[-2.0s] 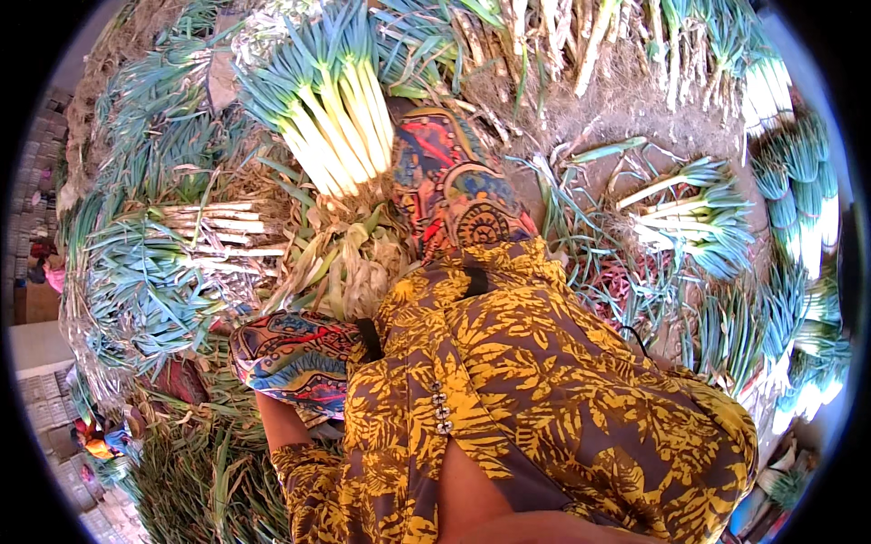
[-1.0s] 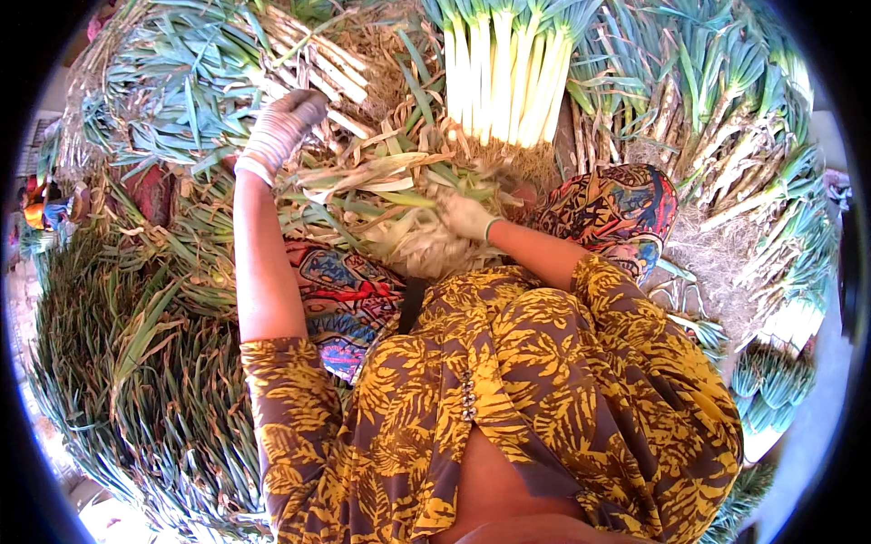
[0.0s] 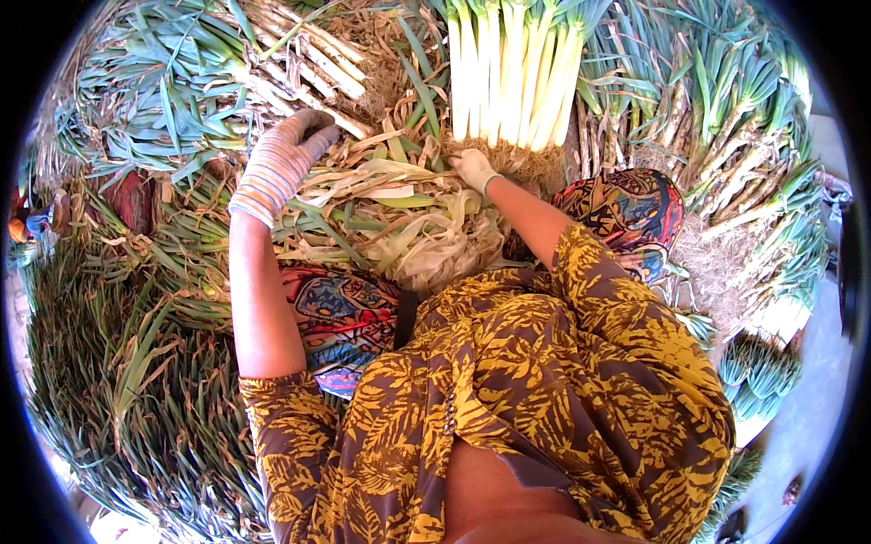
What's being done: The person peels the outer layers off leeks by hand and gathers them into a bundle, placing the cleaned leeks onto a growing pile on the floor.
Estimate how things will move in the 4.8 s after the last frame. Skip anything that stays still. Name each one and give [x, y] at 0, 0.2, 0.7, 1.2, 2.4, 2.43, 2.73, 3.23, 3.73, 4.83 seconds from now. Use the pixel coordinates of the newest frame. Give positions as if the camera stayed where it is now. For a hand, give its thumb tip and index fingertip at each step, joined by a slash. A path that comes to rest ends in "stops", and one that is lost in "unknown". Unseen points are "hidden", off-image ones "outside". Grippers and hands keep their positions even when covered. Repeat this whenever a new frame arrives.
thin leek with dry skin: hidden hidden [307, 98] [285, 97] [223, 286] [249, 289] hidden hidden hidden hidden
leek with white stalk and green leaves: hidden hidden [278, 129] [278, 129] [278, 129] [278, 129] [278, 129] [278, 129] [294, 110] [215, 66]
left hand: [330, 135]/[324, 126] [311, 129]/[307, 121] [169, 114]/[173, 103] [188, 104]/[193, 96] [242, 285]/[234, 286] [264, 288]/[253, 293] [305, 290]/[293, 299] [373, 186]/[346, 187] [332, 211]/[324, 206] [350, 146]/[351, 159]
right hand: [446, 163]/[449, 161] [450, 165]/[451, 162] [355, 128]/[356, 119] [337, 138]/[336, 137] [340, 197]/[331, 185] [360, 199]/[354, 188] [348, 202]/[342, 182] [384, 220]/[376, 204] [314, 125]/[314, 117] [298, 100]/[304, 90]

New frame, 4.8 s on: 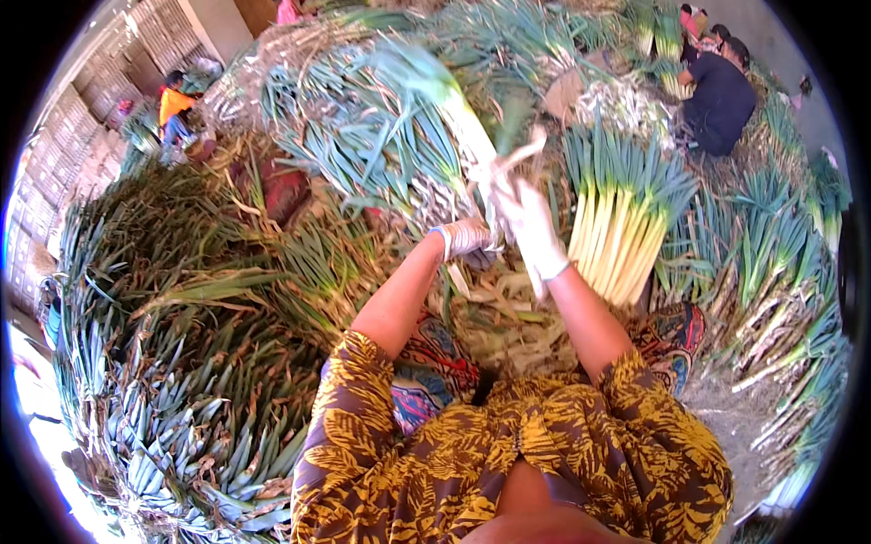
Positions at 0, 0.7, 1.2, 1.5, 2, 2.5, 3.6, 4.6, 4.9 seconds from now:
leek with white stalk and green leaves: [479, 147] [465, 199] [431, 203] [416, 202] [411, 209] [408, 208] [417, 196] [629, 199] [638, 226]
left hand: [501, 242]/[496, 253] [436, 148]/[450, 144] [379, 146]/[392, 146] [359, 148]/[376, 150] [353, 146]/[370, 150] [336, 148]/[347, 148] [369, 139]/[366, 141] [483, 166]/[483, 153] [489, 186]/[488, 179]
right hand: [495, 194]/[497, 192] [451, 165]/[470, 146] [469, 221]/[477, 221] [480, 278]/[489, 270] [520, 336]/[523, 330] [516, 312]/[518, 299] [490, 279]/[488, 278] [611, 240]/[630, 230] [626, 261]/[637, 259]

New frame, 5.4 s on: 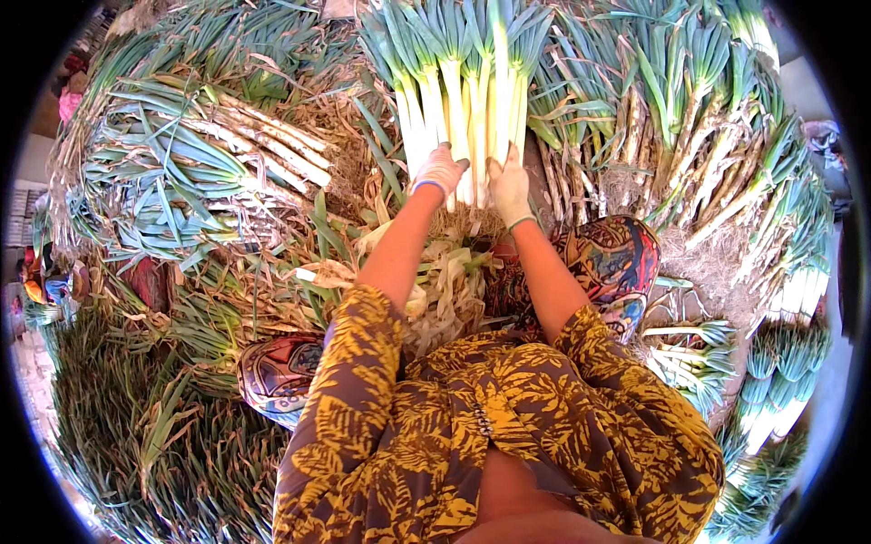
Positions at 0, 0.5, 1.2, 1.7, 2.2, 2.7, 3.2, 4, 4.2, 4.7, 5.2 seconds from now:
leek with white stalk and green leaves: [501, 95] [507, 85] [517, 145] [517, 145] hidden hidden hidden hidden hidden hidden hidden
leek with white stalk and green leaves: hidden hidden hidden hidden hidden [241, 197] [257, 187] [252, 185] [228, 187] [101, 322] [146, 295]
left hand: [467, 160]/[446, 145] [465, 143]/[450, 137] [438, 162]/[415, 146] [361, 155]/[354, 137] [221, 197]/[223, 180] [209, 203]/[202, 191] [200, 199]/[194, 191] [205, 200]/[201, 191] [213, 192]/[212, 186] [267, 194]/[274, 191] [213, 175]/[218, 156]
right hand: [493, 160]/[515, 142] [496, 131]/[515, 114] [440, 208]/[457, 189] [451, 237]/[451, 240] [395, 227]/[394, 206] [345, 193]/[347, 187] [332, 195]/[330, 175] [335, 203]/[345, 182] [332, 200]/[334, 165] [391, 259]/[390, 233] [277, 179]/[276, 131]

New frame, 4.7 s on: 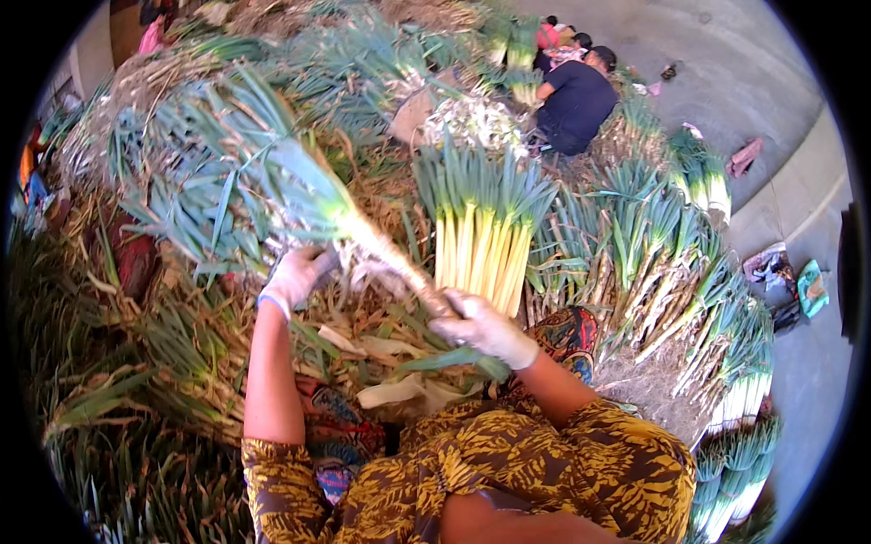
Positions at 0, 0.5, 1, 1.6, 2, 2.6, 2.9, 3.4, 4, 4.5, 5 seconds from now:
leek with white stalk and green leaves: [374, 242] [330, 258] [299, 274] [297, 269] [308, 205] [316, 274] [300, 294] [288, 332] [274, 261] [287, 249] [313, 254]
left hand: [334, 255]/[332, 256] [323, 218]/[329, 207] [270, 210]/[274, 202] [259, 200]/[267, 200] [362, 255]/[361, 260] [271, 201]/[300, 199] [242, 203]/[265, 201] [195, 227]/[216, 223] [225, 214]/[228, 214] [240, 200]/[266, 199] [292, 195]/[293, 197]
right hand: [433, 328]/[432, 313] [363, 247]/[376, 214] [361, 255]/[349, 250] [365, 329]/[365, 304] [367, 260]/[373, 256] [384, 307]/[375, 305] [350, 287]/[327, 306] [408, 357]/[397, 354] [368, 291]/[365, 291] [335, 245]/[343, 238] [338, 226]/[341, 231]

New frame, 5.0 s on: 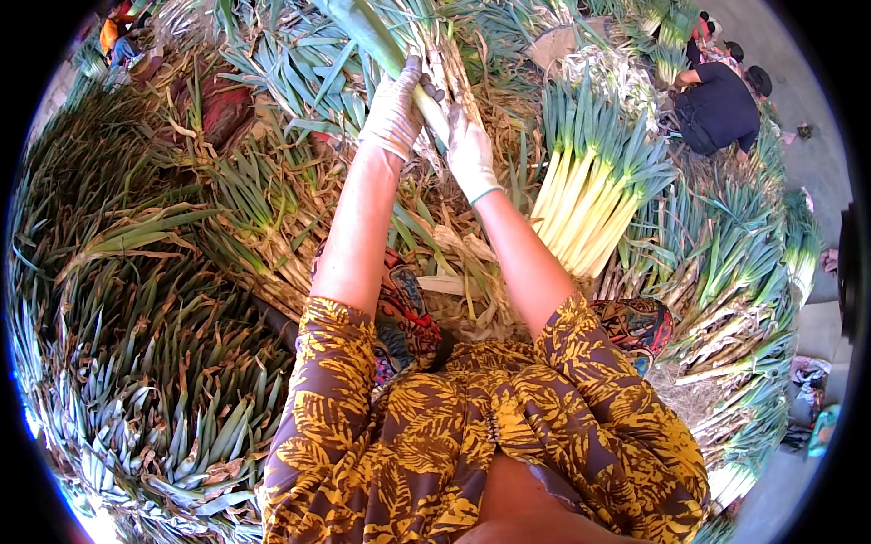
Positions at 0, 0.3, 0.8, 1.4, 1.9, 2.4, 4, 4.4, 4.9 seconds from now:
leek with white stalk and green leaves: [431, 113] [438, 139] [398, 141] [369, 147] [376, 150] [449, 135] hidden hidden hidden
left hand: [416, 58]/[415, 63] [409, 55]/[423, 59] [342, 50]/[360, 51] [286, 53]/[306, 53] [293, 62]/[319, 62] [389, 45]/[411, 46] [422, 103]/[425, 92] [426, 109]/[425, 100] [447, 116]/[442, 110]
right hand: [456, 110]/[456, 118] [451, 123]/[439, 131] [477, 214]/[479, 217] [507, 271]/[508, 253] [474, 230]/[467, 228] [470, 230]/[493, 188] [501, 210]/[502, 203] [461, 168]/[470, 160] [480, 154]/[471, 157]

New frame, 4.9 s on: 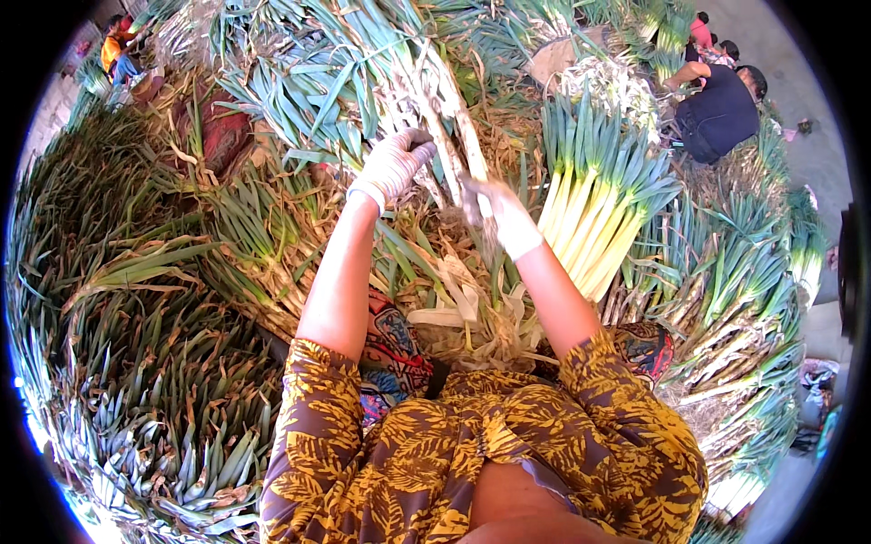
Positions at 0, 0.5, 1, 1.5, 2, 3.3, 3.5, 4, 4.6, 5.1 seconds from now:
leek with white stalk and green leaves: [465, 129] [501, 203] [483, 200] [410, 167] [433, 124] [428, 179] [438, 180] [384, 174] [366, 198] [365, 199]
left hand: [435, 149]/[431, 142] [472, 140]/[488, 146] [470, 126]/[478, 125] [375, 93]/[383, 90] [468, 157]/[473, 162] [380, 107]/[390, 91] [389, 96]/[405, 95] [306, 100]/[330, 101] [263, 101]/[291, 103] [245, 124]/[277, 126]
right hand: [469, 186]/[462, 187] [516, 339]/[512, 329] [476, 154]/[493, 136] [468, 305]/[479, 292] [498, 196]/[481, 194] [499, 256]/[489, 268] [486, 231]/[485, 228] [449, 221]/[445, 215] [493, 317]/[491, 308] [472, 290]/[462, 286]

